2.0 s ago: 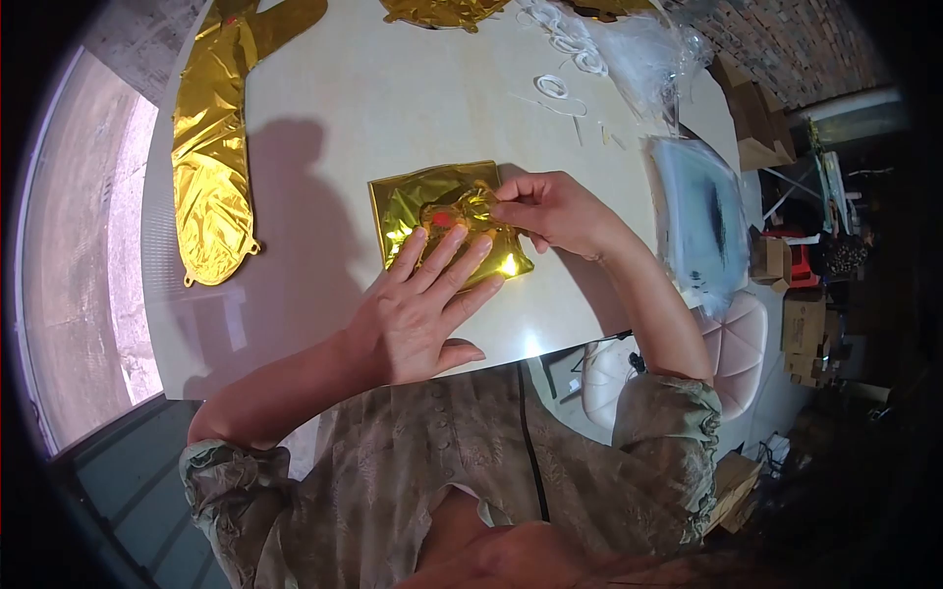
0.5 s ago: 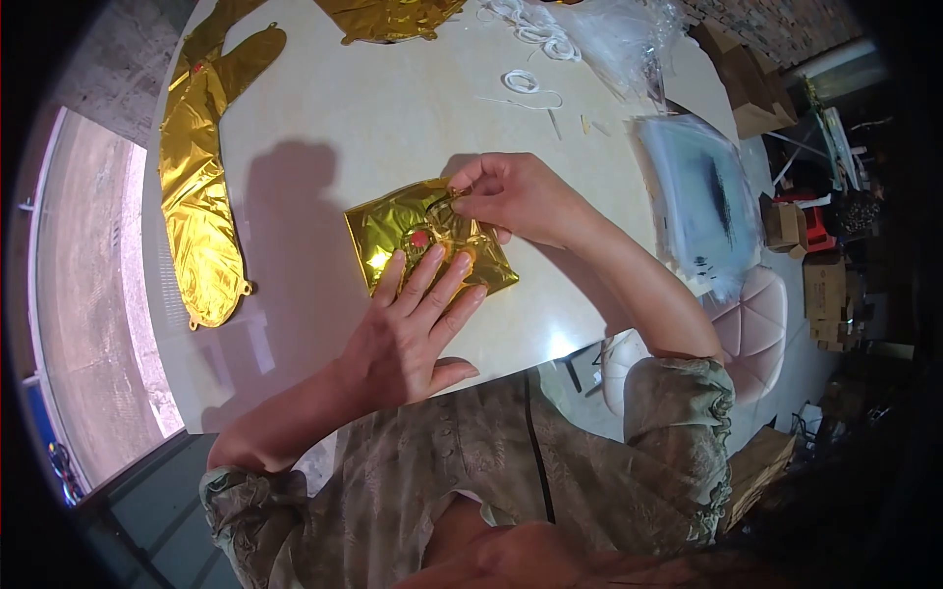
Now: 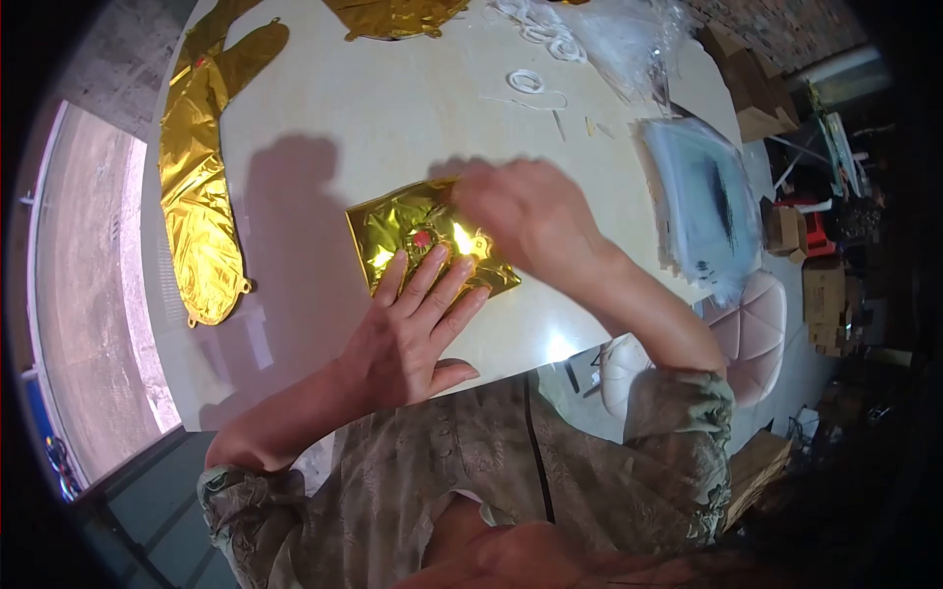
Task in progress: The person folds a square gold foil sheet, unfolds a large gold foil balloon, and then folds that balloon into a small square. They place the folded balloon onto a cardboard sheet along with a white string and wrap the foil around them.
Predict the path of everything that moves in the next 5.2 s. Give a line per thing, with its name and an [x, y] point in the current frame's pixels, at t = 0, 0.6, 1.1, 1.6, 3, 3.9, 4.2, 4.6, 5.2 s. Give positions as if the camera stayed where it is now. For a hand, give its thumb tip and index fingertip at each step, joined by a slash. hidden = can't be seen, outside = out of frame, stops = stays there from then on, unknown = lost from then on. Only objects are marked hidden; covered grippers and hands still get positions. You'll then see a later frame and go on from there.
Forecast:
left hand: [464, 376]/[478, 294] [465, 371]/[468, 281] [424, 301]/[433, 241] [425, 308]/[432, 248] [444, 384]/[446, 295] [447, 358]/[449, 290] [444, 355]/[447, 292] [440, 346]/[444, 295] [408, 266]/[403, 253]
right hand: [472, 228]/[459, 188] [480, 305]/[449, 241] [480, 301]/[449, 242] [462, 294]/[436, 223] [487, 291]/[459, 221] [483, 285]/[456, 222] [498, 312]/[471, 278] [488, 310]/[477, 293] [527, 292]/[521, 235]

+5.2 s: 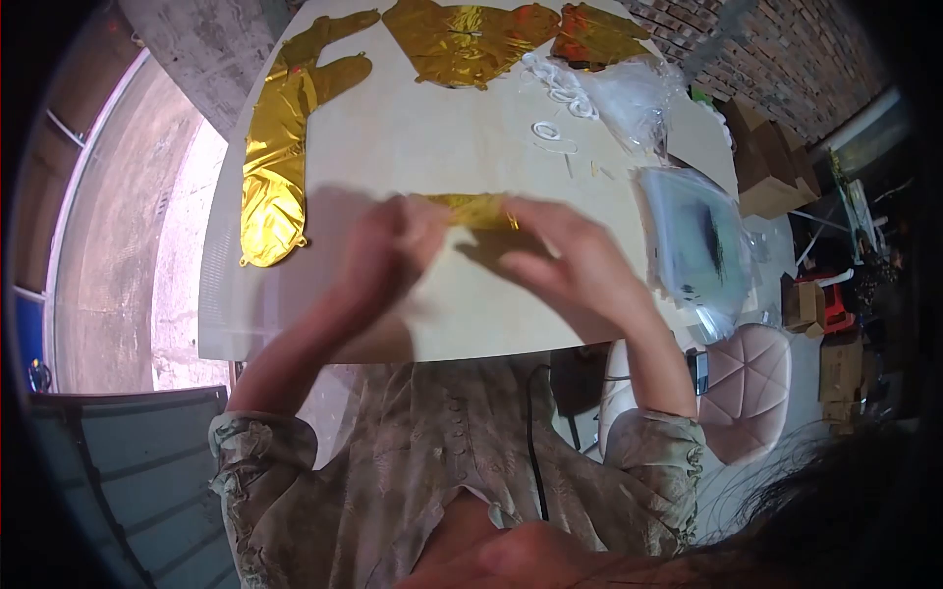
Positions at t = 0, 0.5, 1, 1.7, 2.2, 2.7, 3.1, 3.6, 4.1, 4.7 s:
folded square gold foil balloon: [464, 212] [440, 207] [444, 214] [443, 217] [427, 180] [433, 183] [435, 188] [464, 225] [460, 224] [461, 216]
grey cardboard sheet: [697, 137] [697, 137] [697, 137] [704, 127] [557, 247] [540, 266] [544, 258] [512, 253] [512, 253] [506, 259]
coiled white string: [547, 131] [547, 131] [547, 131] [547, 131] [547, 131] [547, 131] [547, 131] [547, 131] [552, 152] [498, 301]
left hand: [436, 229]/[435, 223] [403, 193]/[403, 202] [408, 197]/[409, 193] [408, 203]/[414, 198] [384, 178]/[403, 173] [390, 181]/[410, 175] [389, 180]/[410, 175] [421, 208]/[446, 208] [417, 206]/[438, 206] [415, 206]/[435, 205]
right hand: [519, 255]/[517, 212] [563, 281]/[543, 246] [724, 189]/[725, 161] [714, 166]/[712, 164] [540, 299]/[541, 270] [575, 237]/[594, 225] [579, 227]/[583, 210] [590, 172]/[585, 157] [556, 165]/[556, 167] [519, 309]/[522, 300]

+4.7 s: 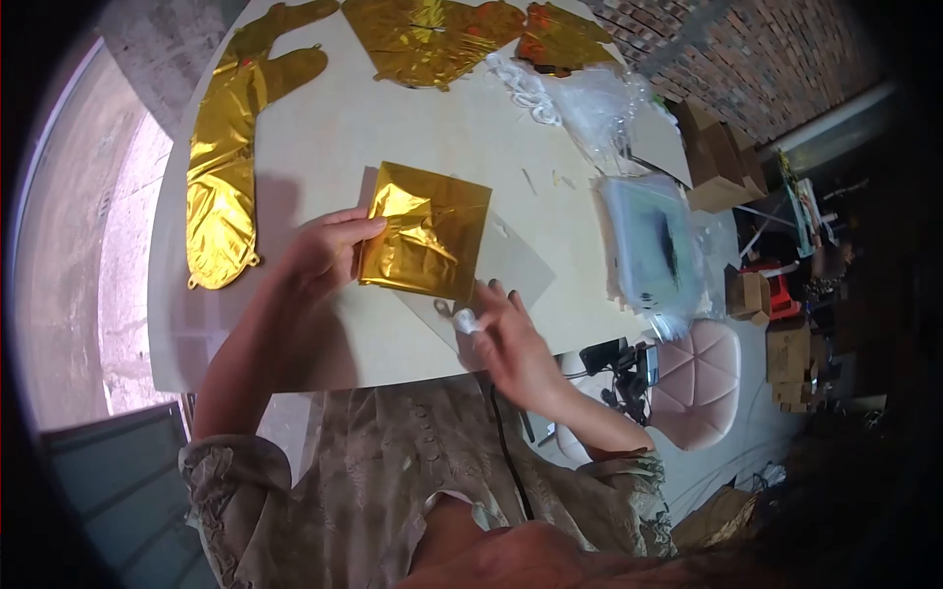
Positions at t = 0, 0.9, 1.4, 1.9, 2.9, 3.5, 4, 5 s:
folded square gold foil balloon: [424, 231] [321, 230] [341, 223] [334, 218] [440, 279] [438, 274] [446, 274] [447, 284]
grey cardboard sheet: [471, 275] [447, 266] stops
coiled white string: [466, 320] [447, 272] [444, 240] [420, 285] hidden hidden hidden hidden
left hand: [376, 222]/[395, 218] [264, 242]/[282, 225] [286, 224]/[299, 210] [279, 216]/[294, 205] [421, 246]/[425, 240] [426, 242]/[426, 230] [434, 242]/[438, 233] [437, 245]/[436, 245]
right hand: [488, 327]/[490, 319] [480, 311]/[477, 280] [466, 256]/[459, 246] [425, 319]/[424, 298] [526, 304]/[531, 291] [505, 259]/[507, 219] [491, 229]/[479, 193] [505, 217]/[478, 213]

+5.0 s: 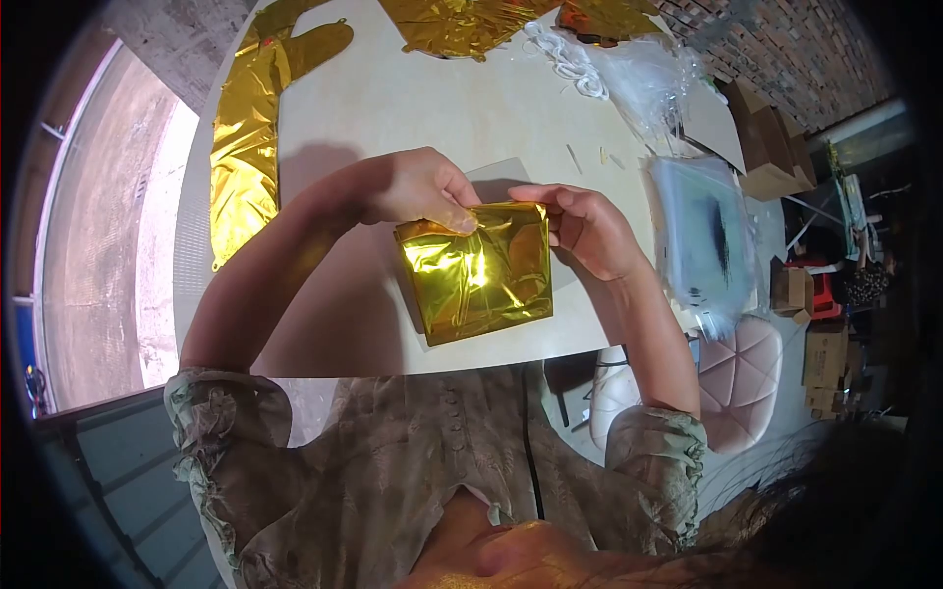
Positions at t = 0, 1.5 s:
left hand: [469, 228]/[469, 228] [447, 206]/[452, 204]
right hand: [545, 199]/[515, 193] [524, 188]/[512, 189]

